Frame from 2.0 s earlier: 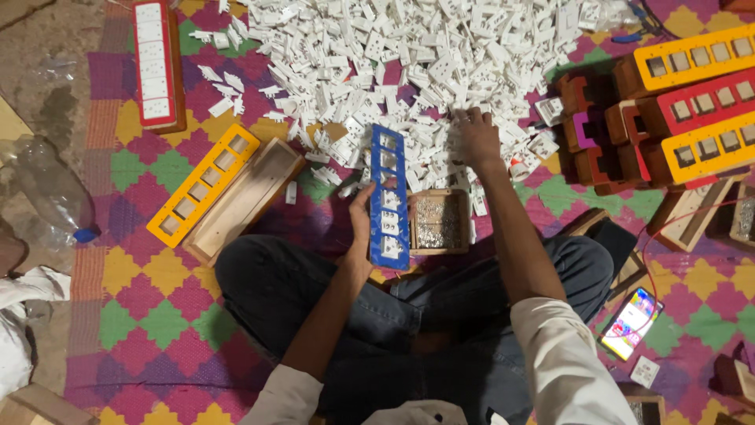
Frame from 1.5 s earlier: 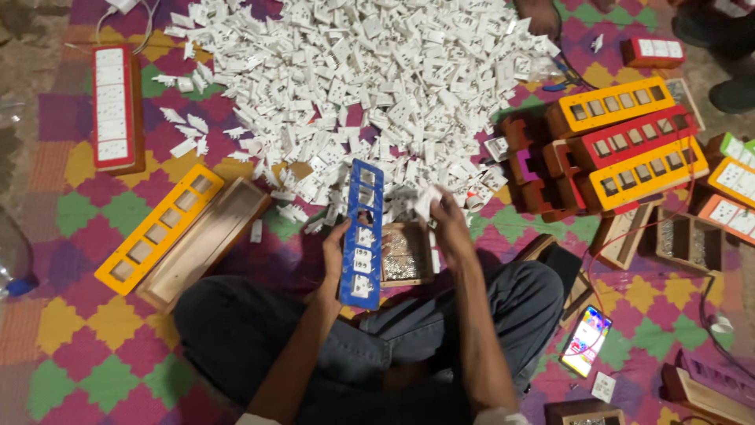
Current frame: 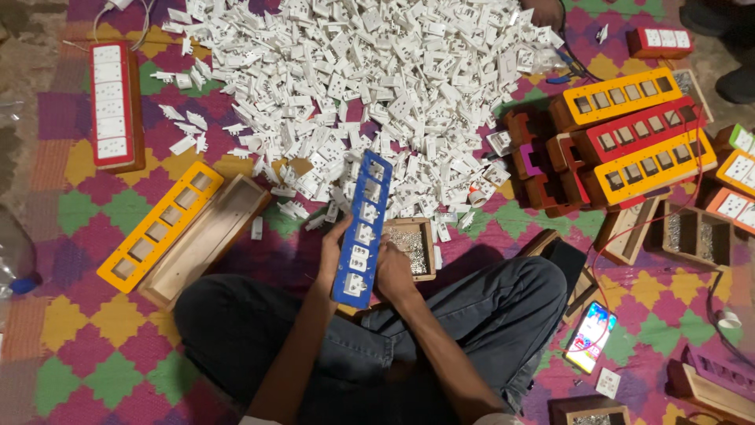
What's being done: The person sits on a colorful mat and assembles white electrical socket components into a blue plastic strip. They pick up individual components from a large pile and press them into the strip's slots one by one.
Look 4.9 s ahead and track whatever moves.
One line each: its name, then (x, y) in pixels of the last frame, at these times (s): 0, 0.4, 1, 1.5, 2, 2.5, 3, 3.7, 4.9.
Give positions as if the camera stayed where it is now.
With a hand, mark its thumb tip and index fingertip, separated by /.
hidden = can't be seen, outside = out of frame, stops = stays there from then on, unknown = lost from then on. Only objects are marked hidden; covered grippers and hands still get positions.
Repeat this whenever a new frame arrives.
blue plastic strip with six slots: (363, 229) (368, 237) (379, 238) (379, 238) (384, 241) (366, 238) (367, 243) (371, 242) (362, 231)
white socket module: (369, 214) (376, 221) (389, 222) (389, 225) (394, 226) (371, 220) (374, 226) (379, 227) (366, 216)
left hand: (350, 215)/(373, 218) (358, 219)/(377, 224) (368, 221)/(391, 231) (369, 222)/(387, 229) (377, 228)/(395, 229) (357, 220)/(376, 230) (363, 224)/(376, 226) (365, 227)/(376, 222) (349, 218)/(370, 223)
right hand: (377, 253)/(376, 246) (382, 251)/(379, 255) (394, 232)/(389, 235) (395, 233)/(392, 242) (410, 220)/(402, 243) (398, 251)/(396, 239) (401, 239)/(402, 236) (390, 232)/(384, 228) (380, 234)/(381, 232)

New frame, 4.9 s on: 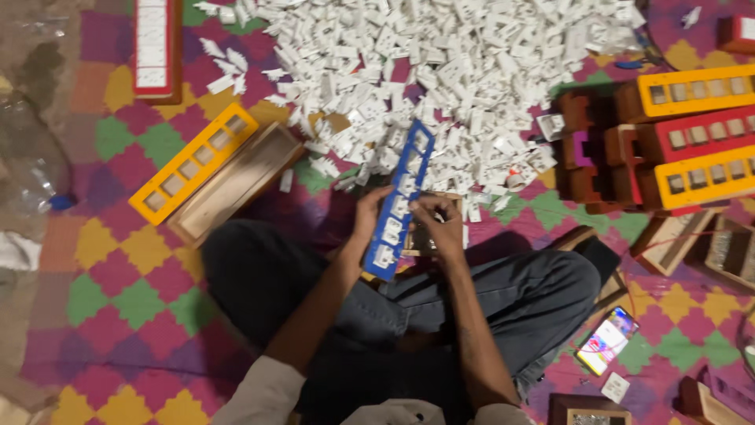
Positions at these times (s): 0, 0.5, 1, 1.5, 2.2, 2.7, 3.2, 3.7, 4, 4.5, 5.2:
blue plastic strip with six slots: (400, 201) (392, 219) (398, 220) (403, 208) (405, 210) (406, 213) (403, 211) (397, 218) (392, 221) (396, 225) (393, 228)
white socket module: (407, 185) (394, 203) (405, 202) (411, 200) (410, 200) (413, 203) (413, 200) (405, 202) (401, 202) (405, 204) (403, 208)
left hand: (388, 185)/(409, 194) (380, 185)/(408, 197) (388, 184)/(419, 192) (393, 183)/(422, 187) (389, 182)/(422, 187) (395, 184)/(427, 198) (399, 182)/(426, 188) (396, 185)/(422, 191) (390, 183)/(411, 197) stops
right hand: (417, 206)/(418, 204) (453, 172)/(456, 161) (462, 194)/(460, 181) (440, 205)/(440, 183) (429, 204)/(421, 201) (436, 198)/(431, 204) (451, 189)/(433, 195) (438, 196)/(434, 204) (423, 227)/(422, 218) (424, 200)/(421, 195) (423, 201)/(418, 199)

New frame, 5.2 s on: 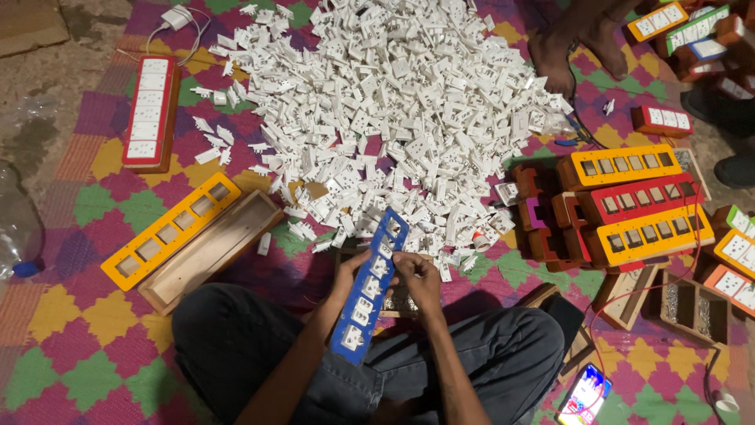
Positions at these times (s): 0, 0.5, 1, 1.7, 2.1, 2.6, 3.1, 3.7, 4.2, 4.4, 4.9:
blue plastic strip with six slots: (370, 286) (370, 286) (368, 285) (366, 284) (366, 291) (369, 293) (364, 293) (368, 295) (368, 295) (367, 295) (360, 303)
white socket module: (379, 267) (378, 264) (377, 263) (372, 267) (373, 275) (377, 282) (369, 280) stops
left hand: (368, 248)/(390, 258) (361, 246)/(388, 257) (361, 245)/(389, 259) (354, 241)/(384, 246) (359, 245)/(387, 254) (367, 253)/(390, 258) (357, 252)/(374, 247) (363, 255)/(386, 262) (365, 256)/(386, 266) (367, 255)/(389, 263) (362, 255)/(379, 268)
right hand: (397, 259)/(393, 258) (391, 260)/(396, 258) (392, 264)/(399, 258) (427, 230)/(427, 217) (433, 232)/(433, 234) (406, 269)/(403, 257) (370, 299)/(374, 291) (404, 268)/(394, 266) (403, 267)/(389, 269) (409, 260)/(401, 272) (464, 278)/(462, 277)

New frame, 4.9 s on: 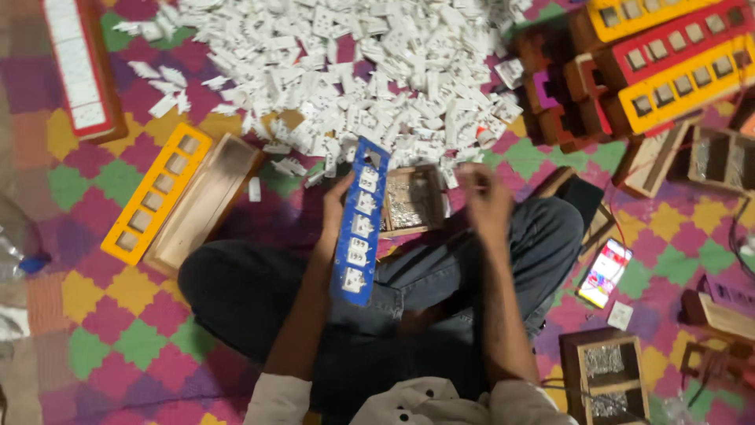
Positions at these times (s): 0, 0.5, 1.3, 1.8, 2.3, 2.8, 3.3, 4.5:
white socket module: (366, 203) (370, 206) (368, 204) (364, 205) (350, 204) (363, 212) (368, 213) (367, 207)
white switch module: (369, 179) (376, 184) (373, 180) (369, 183) (352, 179) (362, 188) (371, 189) (369, 183)
smartphone with lit screen: (604, 273) (604, 273) (709, 250) outside hidden hidden hidden hidden
left hand: (353, 171)/(375, 182) (362, 176)/(378, 188) (361, 173)/(376, 186) (356, 172)/(372, 189) (335, 172)/(356, 179) (346, 183)/(370, 189) (355, 182)/(374, 187) (347, 179)/(374, 181)
right hand: (471, 174)/(470, 173) (603, 265)/(628, 277) (704, 253)/(688, 250) outside (494, 145)/(480, 136) (394, 216)/(398, 211) (391, 186)/(389, 183) (386, 183)/(386, 179)

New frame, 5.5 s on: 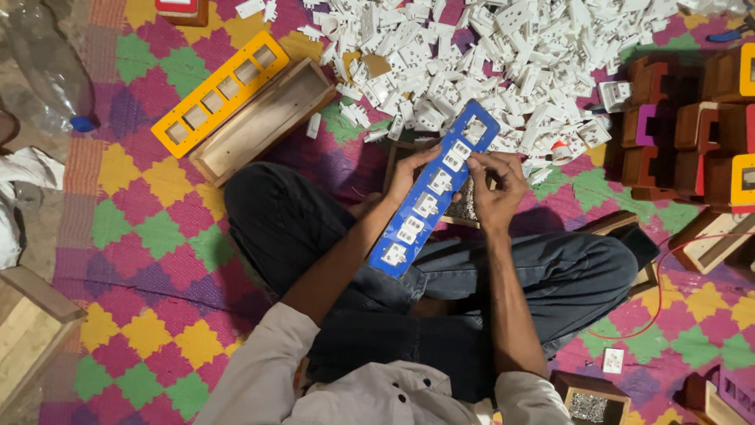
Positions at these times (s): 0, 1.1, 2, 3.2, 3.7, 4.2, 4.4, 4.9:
blue plastic strip with six slots: (433, 189) (433, 188) (426, 193) (419, 194) (421, 195) (417, 195) stops
white socket module: (440, 182) (440, 179) (435, 178) (432, 178) (432, 181) (431, 177) (435, 179) (426, 174)
white switch module: (457, 156) (456, 153) (449, 153) (446, 153) (447, 155) (446, 151) (452, 152) (440, 145)
left hand: (436, 148)/(458, 150) (432, 144)/(456, 146) (428, 141)/(452, 153) (431, 141)/(456, 150) (432, 144)/(458, 154) (423, 138)/(452, 151) (427, 137)/(459, 152) (413, 134)/(440, 138)
right hand: (472, 162)/(477, 156) (468, 165)/(479, 161) (462, 168)/(469, 165) (512, 151)/(519, 144) (463, 159)/(456, 160) (474, 157)/(456, 153) (462, 165)/(458, 150) (411, 202)/(412, 183)

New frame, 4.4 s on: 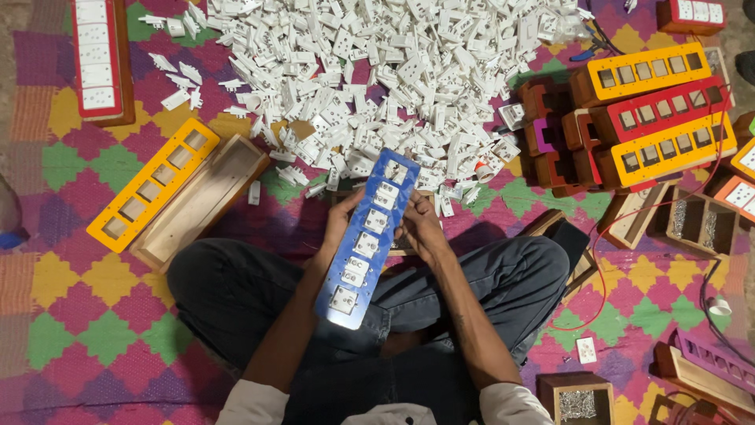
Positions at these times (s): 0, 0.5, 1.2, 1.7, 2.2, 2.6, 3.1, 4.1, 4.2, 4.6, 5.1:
blue plastic strip with six slots: (368, 238) (363, 237) (362, 239) (368, 238) (370, 238) (367, 239) (368, 239) (373, 238) (373, 237) (364, 233) (395, 259)
white socket module: (376, 221) (368, 218) (370, 221) (375, 224) (376, 224) (372, 224) (374, 226) (378, 226) (378, 224) (368, 219) (407, 255)
white switch module: (386, 195) (375, 191) (376, 196) (384, 198) (386, 199) (379, 201) (380, 202) (386, 204) (386, 202) (372, 196) (430, 229)
left hand: (361, 186)/(391, 193) (349, 186)/(374, 185) (354, 187)/(383, 201) (361, 189)/(386, 195) (363, 190)/(389, 194) (364, 193)/(386, 195) (366, 196)/(383, 201) (377, 201)/(383, 193) (376, 200)/(385, 194) (351, 189)/(377, 194) (419, 235)/(431, 211)
right hand: (400, 204)/(394, 192) (363, 247)/(360, 229) (396, 206)/(394, 200) (394, 206)/(394, 192) (395, 207)/(395, 191) (416, 204)/(412, 193) (410, 231)/(408, 223) (401, 206)/(400, 196) (401, 204)/(401, 196) (384, 206)/(387, 198) (435, 182)/(427, 185)

